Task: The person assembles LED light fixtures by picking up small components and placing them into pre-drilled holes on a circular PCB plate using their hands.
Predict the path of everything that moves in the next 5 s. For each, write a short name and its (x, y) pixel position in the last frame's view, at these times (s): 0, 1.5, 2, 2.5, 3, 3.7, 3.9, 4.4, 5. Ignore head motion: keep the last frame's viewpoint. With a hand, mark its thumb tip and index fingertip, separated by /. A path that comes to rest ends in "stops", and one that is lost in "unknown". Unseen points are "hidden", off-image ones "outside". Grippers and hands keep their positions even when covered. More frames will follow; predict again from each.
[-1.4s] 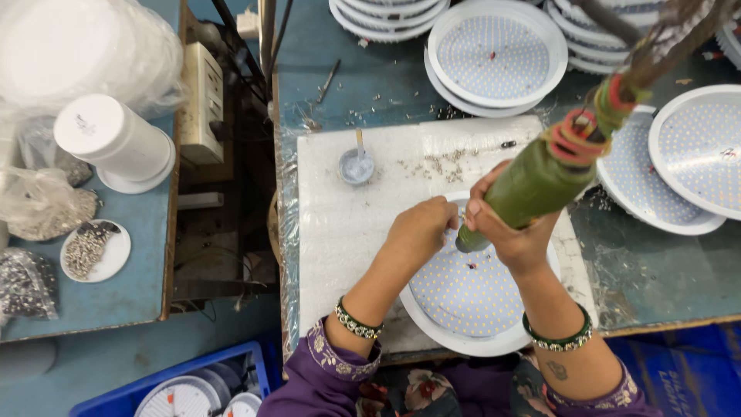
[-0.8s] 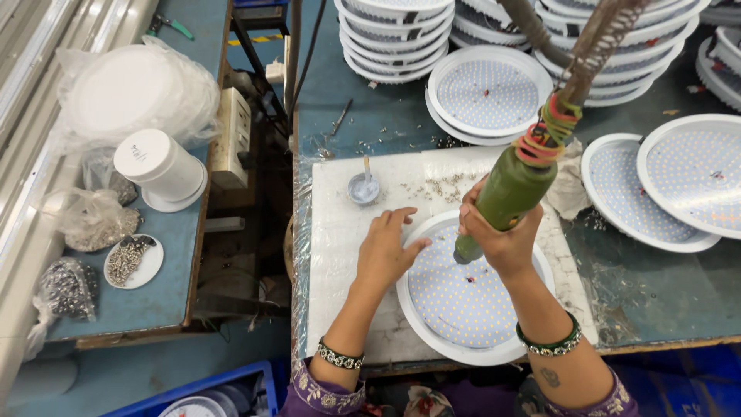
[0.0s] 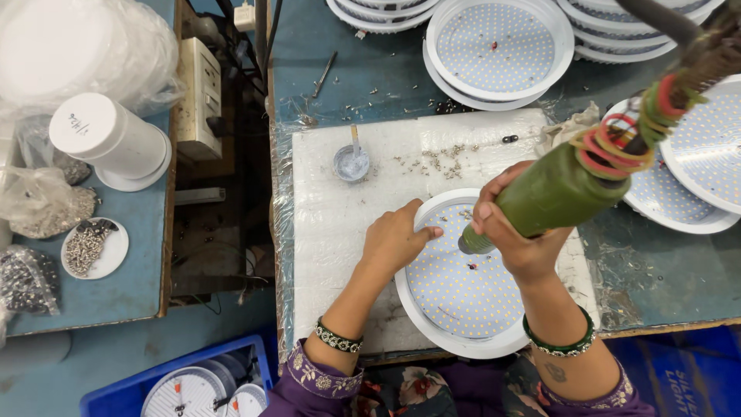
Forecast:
green electric screwdriver: (546, 195) (545, 198) (598, 171) (640, 182) outside (736, 134) (733, 92) outside outside
left hand: (443, 232)/(421, 218) (443, 233)/(421, 217) (444, 232)/(422, 219) (468, 254)/(462, 243) (463, 244)/(457, 242) (408, 214)/(404, 214) (415, 219)/(407, 224) (409, 222)/(406, 220) (408, 214)/(402, 215)
right hand: (481, 204)/(503, 182) (484, 213)/(507, 192) (533, 201)/(561, 173) (595, 217)/(622, 193) outside (675, 185)/(722, 150) (671, 160)/(713, 113) (693, 38)/outside (638, 69)/(649, 24)

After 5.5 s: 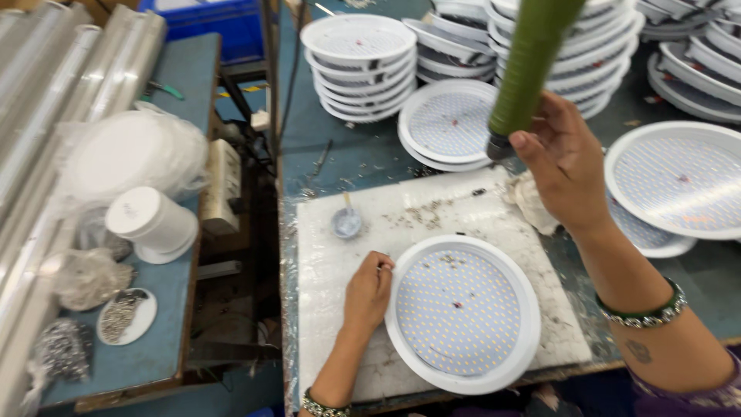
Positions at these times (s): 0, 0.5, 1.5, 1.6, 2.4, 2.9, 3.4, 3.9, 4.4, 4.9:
green electric screwdriver: (533, 52) (426, 78) stops
round white LED fixture: (462, 313) (457, 312) (460, 306) (460, 306) (458, 305) (459, 303) (458, 300) (454, 299) (453, 296) (453, 304)
left hand: (387, 264)/(389, 263) (421, 288)/(402, 264) (412, 284)/(400, 264) (413, 284)/(400, 263) (411, 341)/(422, 300) (411, 341)/(423, 301) (406, 344)/(421, 297) (415, 362)/(433, 341) (417, 354)/(435, 341) (411, 373)/(435, 347)
right hand: (515, 135)/(524, 95) (495, 405)/(487, 321) (493, 371)/(464, 326) (492, 371)/(464, 326) (498, 369)/(477, 303) (503, 370)/(472, 299) (496, 361)/(477, 304) (492, 370)/(483, 314) (487, 363)/(480, 312) (491, 378)/(482, 321)

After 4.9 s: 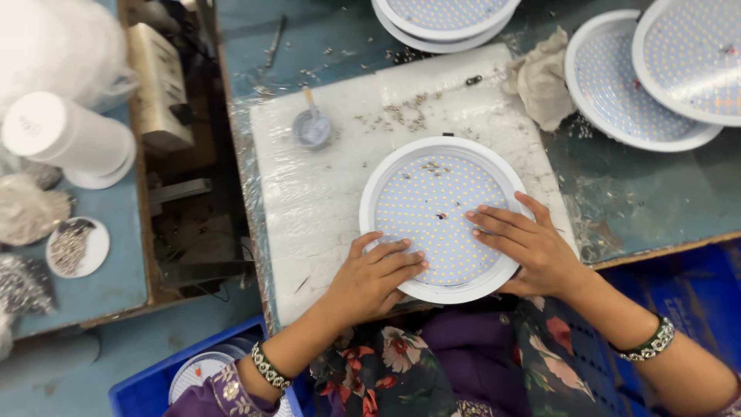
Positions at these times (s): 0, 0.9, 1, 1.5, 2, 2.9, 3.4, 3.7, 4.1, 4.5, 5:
green electric screwdriver: hidden outside outside (612, 41) (650, 147) (657, 159) (619, 200) (625, 203) (637, 200) (656, 200) (674, 204)
small metal screw: hidden hidden hidden hidden (480, 205) (484, 222) (477, 240) hidden hidden hidden hidden
left hand: (399, 289)/(424, 264) (394, 167)/(396, 164) (395, 169)/(396, 165) (395, 175)/(397, 170) (472, 207)/(480, 197) (479, 219)/(484, 220) (478, 244)/(481, 222) (478, 251)/(485, 221) (475, 248)/(481, 224) (488, 253)/(488, 248) (483, 254)/(481, 245)
right hand: (481, 287)/(475, 234) outside outside (611, 100)/(533, 63) (637, 216)/(565, 148) (653, 233)/(568, 151) (609, 262)/(542, 186) (615, 268)/(545, 192) (628, 267)/(557, 186) (645, 274)/(566, 194) (660, 281)/(576, 196)

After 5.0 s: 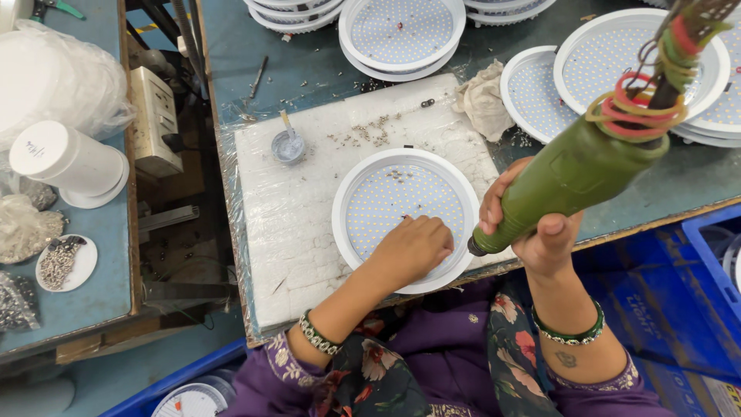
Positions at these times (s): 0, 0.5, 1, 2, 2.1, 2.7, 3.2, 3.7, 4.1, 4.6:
green electric screwdriver: (570, 176) (571, 159) (567, 162) (560, 181) (551, 186) (527, 201) (517, 197) (511, 195) (512, 201) (512, 208)
left hand: (448, 257)/(445, 248) (445, 243)/(441, 222) (441, 240)/(439, 222) (440, 244)/(436, 217) (439, 246)/(436, 217) (439, 250)/(444, 221) (436, 307)/(436, 263) (432, 292)/(434, 264) stops
right hand: (561, 230)/(505, 182) (562, 216)/(500, 166) (559, 217)/(496, 173) (542, 230)/(492, 181) (531, 235)/(488, 185) (510, 243)/(474, 202) (503, 234)/(467, 200) (497, 234)/(464, 199) (494, 237)/(462, 205) (498, 241)/(465, 207)

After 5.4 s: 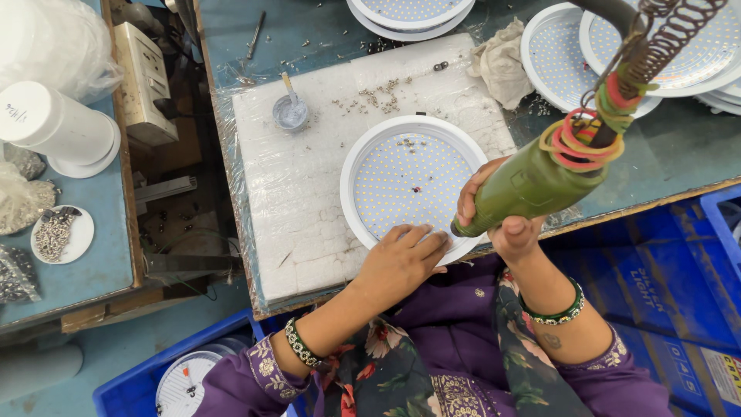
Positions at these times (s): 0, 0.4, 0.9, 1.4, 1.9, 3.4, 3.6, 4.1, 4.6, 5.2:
green electric screwdriver: (533, 185) (531, 191) (533, 188) (538, 186) (537, 191) (575, 109) (578, 108) (593, 114) (607, 104) (580, 114)
left hand: (442, 274)/(446, 241) (442, 274)/(446, 242) (440, 273)/(446, 241) (442, 273)/(447, 241) (441, 274)/(447, 242) (458, 243)/(458, 239) (447, 228)/(446, 221) (434, 213)/(439, 205) (448, 206)/(449, 189) (446, 189)/(443, 155)
right hand: (514, 224)/(478, 184) (516, 228)/(481, 183) (519, 228)/(482, 182) (524, 229)/(484, 184) (524, 230)/(483, 186) (573, 156)/(514, 116) (576, 160)/(511, 119) (587, 162)/(525, 120) (595, 172)/(518, 122) (557, 172)/(507, 117)

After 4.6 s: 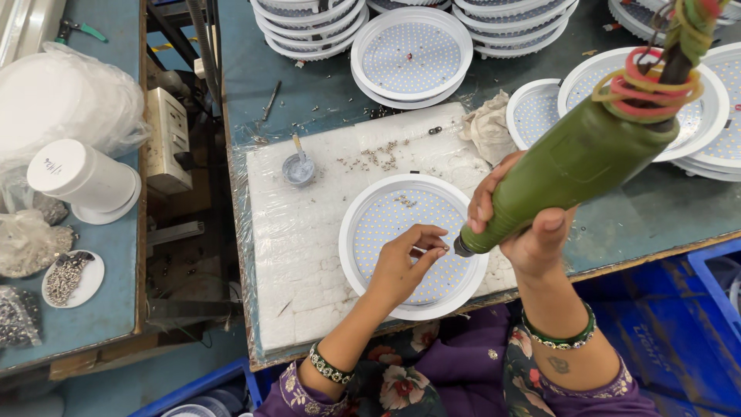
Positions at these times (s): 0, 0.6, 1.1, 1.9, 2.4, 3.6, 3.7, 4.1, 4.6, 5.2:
green electric screwdriver: (570, 168) (551, 174) (521, 138) (515, 129) (508, 130) (533, 146) (538, 149) (527, 158) (530, 162) (546, 159)
left hand: (442, 249)/(444, 233) (441, 233)/(438, 202) (446, 209)/(449, 174) (447, 205)/(449, 174) (444, 204)/(445, 170) (342, 189)/(338, 190) (339, 188)/(335, 189) (407, 254)/(410, 245) (373, 227)/(373, 217) (405, 209)/(411, 202)
right hand: (559, 225)/(499, 178) (532, 224)/(491, 173) (507, 168)/(481, 140) (506, 159)/(474, 137) (492, 156)/(465, 144) (508, 184)/(490, 161) (512, 188)/(491, 165) (500, 207)/(478, 176) (512, 208)/(483, 175) (515, 203)/(496, 172)

